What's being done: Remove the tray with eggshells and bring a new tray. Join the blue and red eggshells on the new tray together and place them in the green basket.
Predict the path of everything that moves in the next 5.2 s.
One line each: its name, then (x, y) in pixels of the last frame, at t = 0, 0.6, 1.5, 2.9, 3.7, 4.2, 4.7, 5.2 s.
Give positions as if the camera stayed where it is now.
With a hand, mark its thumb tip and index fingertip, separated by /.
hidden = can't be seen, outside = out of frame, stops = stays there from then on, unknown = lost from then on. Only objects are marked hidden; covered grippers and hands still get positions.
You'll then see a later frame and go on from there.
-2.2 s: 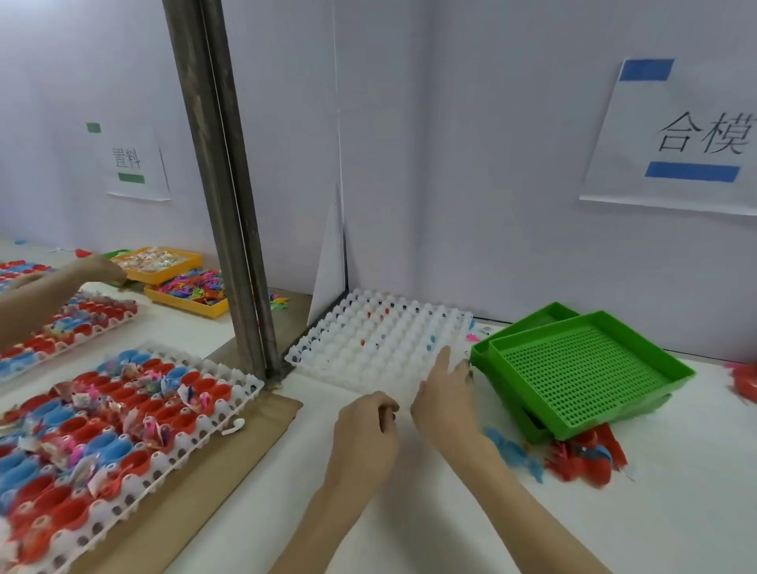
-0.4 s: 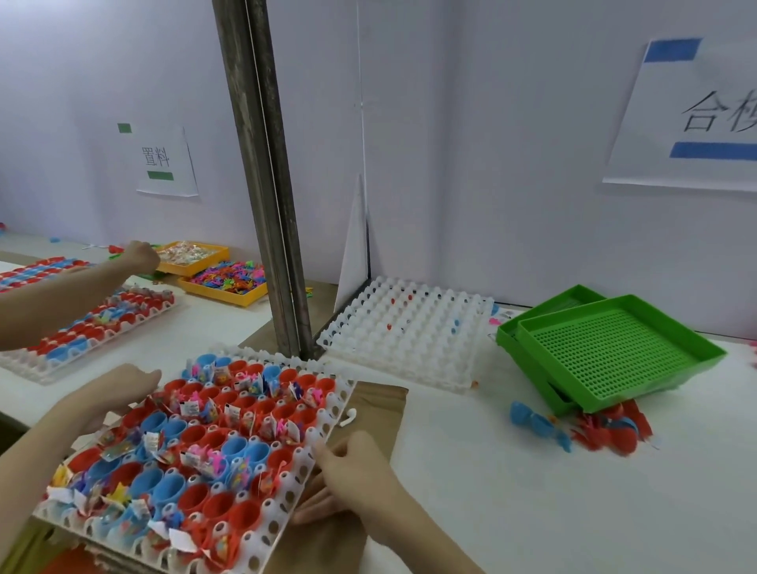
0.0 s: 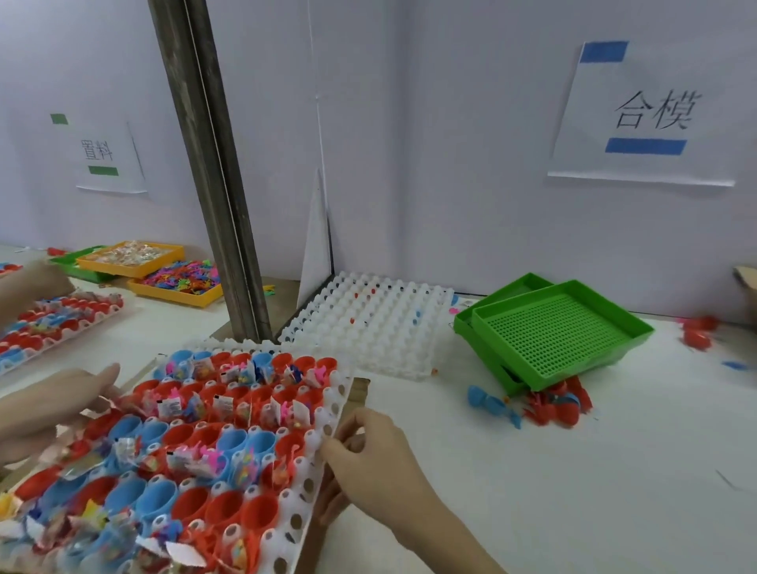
white tray of red and blue eggshells: (177, 462) (652, 451) outside (739, 466) (736, 452) (735, 427) (738, 489) (703, 451)
light green mesh basket: (561, 330) (561, 330) (561, 330) (562, 330) (549, 298) (566, 293) (591, 301) (591, 301)
darker green mesh basket: (526, 331) (526, 331) (526, 331) (526, 331) (512, 312) (502, 305) stops
blue plastic eggshell: (175, 363) (507, 321) (654, 368) (613, 360) (630, 348) (623, 329) (585, 373) (572, 354)
blue plastic eggshell with purple toy: (199, 365) (531, 324) (680, 376) (636, 367) (654, 356) (649, 337) (613, 380) (599, 360)
left hand: (105, 368)/(106, 410) (456, 327)/(464, 358) (619, 400)/(634, 415) (570, 377)/(574, 394) (568, 367)/(540, 330) (590, 373)/(533, 305) (555, 413)/(565, 364) (551, 366)/(546, 340)
right hand: (323, 441)/(328, 446) outside outside outside outside outside outside outside

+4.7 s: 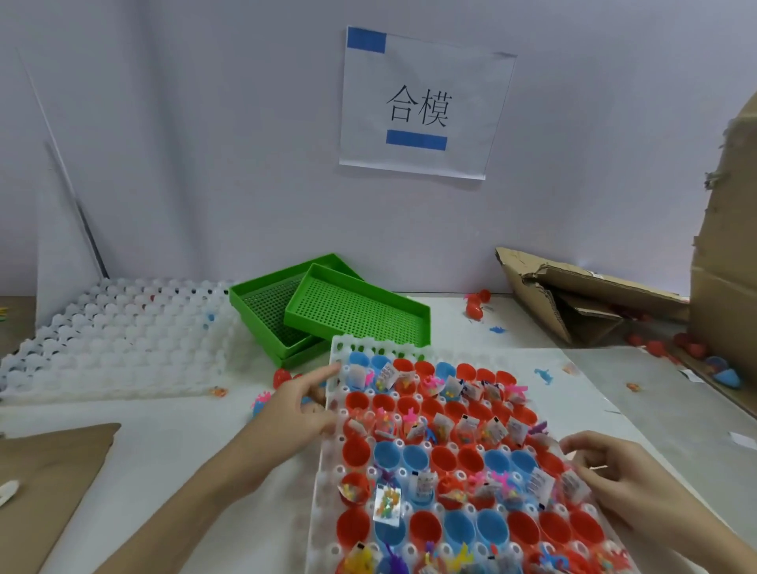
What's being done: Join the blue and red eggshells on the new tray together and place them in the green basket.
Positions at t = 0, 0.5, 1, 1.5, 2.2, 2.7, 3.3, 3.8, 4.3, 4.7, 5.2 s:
white tray of red and blue eggshells: (455, 462) (437, 429) (436, 413) (433, 417) stops
blue plastic eggshell: (357, 368) (353, 348) (351, 344) (345, 349) (344, 348) (344, 349) (334, 345) (349, 365) (303, 354) (298, 354) (275, 345)
blue plastic eggshell with purple toy: (381, 370) (375, 351) (371, 346) (366, 349) stops
small pink toy: hidden hidden hidden hidden hidden hidden hidden hidden hidden (337, 345) (290, 343)
left hand: (334, 415)/(345, 361) (336, 364)/(336, 336) (334, 357)/(331, 328) (327, 361)/(328, 342) (330, 352)/(335, 331) (345, 336)/(346, 337) (329, 335)/(330, 338) (340, 352)/(346, 355) (302, 352)/(302, 343) (296, 356)/(297, 346) (273, 343)/(278, 338)
right hand: (571, 465)/(559, 461) (544, 426)/(534, 425) (530, 401)/(522, 398) (520, 395)/(519, 399) (473, 347)/(469, 351) (453, 344)/(445, 353) (437, 347)/(427, 349) (369, 380)/(363, 361) (355, 370)/(343, 368) (345, 334)/(339, 338) (305, 323)/(301, 316)

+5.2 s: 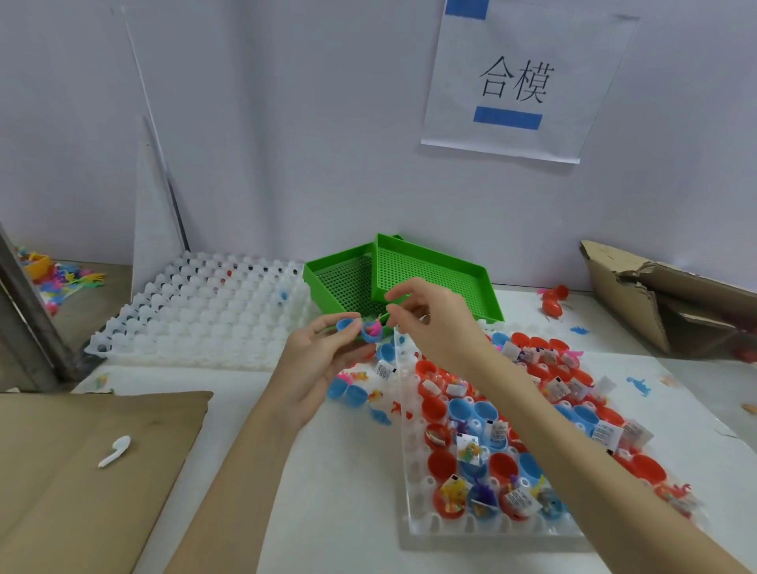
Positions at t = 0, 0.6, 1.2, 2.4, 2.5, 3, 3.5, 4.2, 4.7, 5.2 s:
blue plastic eggshell: (360, 329) (353, 329) (348, 327) (416, 365) (418, 366) (423, 368) (428, 369) (434, 356) (443, 348) (432, 345)
small pink toy: (375, 328) (366, 327) (361, 328) (429, 374) (431, 374) (436, 375) (442, 376) (448, 367) (447, 355) (450, 351)
small white paper packet: (384, 369) hidden hidden hidden hidden hidden (452, 349) (453, 347) (452, 337) (449, 333)
left hand: (359, 327)/(361, 322) (352, 325)/(353, 319) (347, 324)/(347, 318) (421, 360)/(424, 353) (423, 361)/(426, 353) (432, 361)/(437, 353) (435, 363)/(440, 355) (447, 359)/(454, 320) (441, 350)/(451, 320) (437, 343)/(433, 339)
right hand: (391, 308)/(387, 301) (398, 358)/(390, 349) (390, 380)/(386, 368) (445, 373)/(440, 371) (447, 372)/(440, 371) (442, 379)/(435, 377) (449, 376)/(439, 371) (449, 372)/(444, 363) (446, 368)/(459, 334) (444, 362)/(435, 340)

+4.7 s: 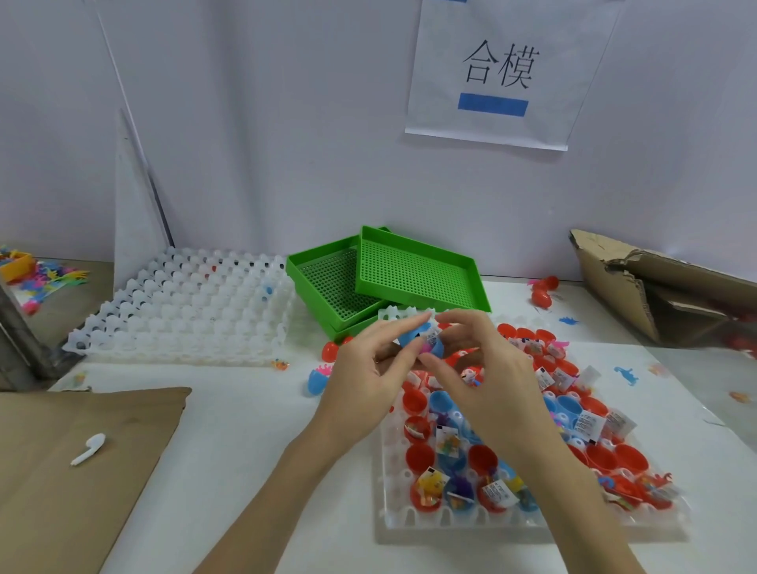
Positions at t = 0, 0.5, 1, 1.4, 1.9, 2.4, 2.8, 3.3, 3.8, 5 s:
small pink toy: (425, 347) (428, 343) (431, 339) (424, 335) (407, 338) (408, 344) (409, 349) hidden hidden hidden
left hand: (419, 342)/(429, 311) (414, 335)/(411, 330) (416, 341)/(422, 316) (417, 349)/(412, 324) (413, 343)/(404, 341) (412, 342)/(407, 345) (407, 337)/(408, 327) (418, 347)/(422, 318) (419, 341)/(418, 331) (426, 332)/(424, 325)
right hand: (423, 359)/(436, 325) (422, 354)/(413, 332) (433, 347)/(429, 306) (423, 354)/(429, 315) (423, 353)/(419, 326) (420, 361)/(418, 331) (418, 362)/(416, 330) (427, 357)/(432, 319) (425, 355)/(427, 308) (422, 351)/(426, 313)

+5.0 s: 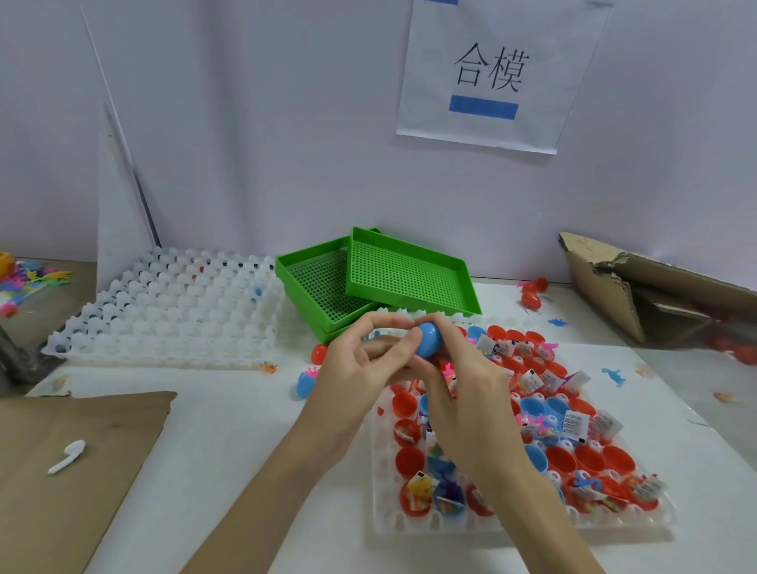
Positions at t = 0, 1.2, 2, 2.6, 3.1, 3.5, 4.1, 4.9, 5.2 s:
blue plastic eggshell with purple toy: hidden (424, 334) (418, 328) (423, 331) (406, 319) (389, 330) (409, 338) (419, 350) (420, 350)
left hand: (415, 335)/(414, 328) (363, 320)/(382, 346) (365, 338)/(377, 347) (366, 340)/(378, 349) (404, 356)/(386, 321) (395, 348)/(384, 330) (390, 349)/(390, 337) (397, 347)/(403, 346) (399, 349)/(402, 338)
right hand: (412, 354)/(416, 316) (503, 311)/(496, 311) (418, 336)/(413, 316) (418, 338)/(418, 319) (406, 312)/(413, 305) (384, 319)/(392, 320) (407, 334)/(418, 322) (426, 338)/(420, 340) (426, 341)/(417, 338)

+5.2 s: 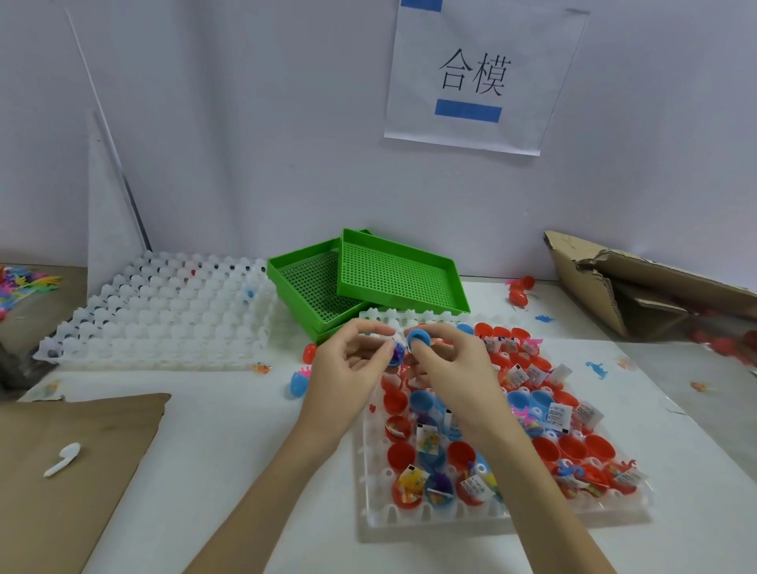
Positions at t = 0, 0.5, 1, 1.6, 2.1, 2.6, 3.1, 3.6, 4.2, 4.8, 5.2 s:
blue plastic eggshell with purple toy: (408, 347) (409, 343) (390, 341) (380, 329) (386, 329) (386, 332) (385, 328) (384, 328) (341, 310) (365, 321) (370, 339)
left hand: (389, 346)/(392, 336) (395, 348)/(394, 335) (379, 343)/(384, 331) (377, 334)/(380, 321) (387, 338)/(388, 320) (393, 336)/(391, 323) (390, 343)/(386, 320) (389, 338)/(386, 324) (332, 311)/(331, 315) (358, 337)/(354, 331) (376, 345)/(365, 335)
right hand: (415, 339)/(406, 335) (421, 336)/(417, 330) (402, 327)/(405, 326) (384, 342)/(380, 322) (402, 331)/(397, 317) (407, 334)/(397, 319) (403, 336)/(395, 325) (394, 334)/(388, 324) (404, 322)/(389, 322) (394, 295)/(391, 295) (385, 326)/(378, 324)

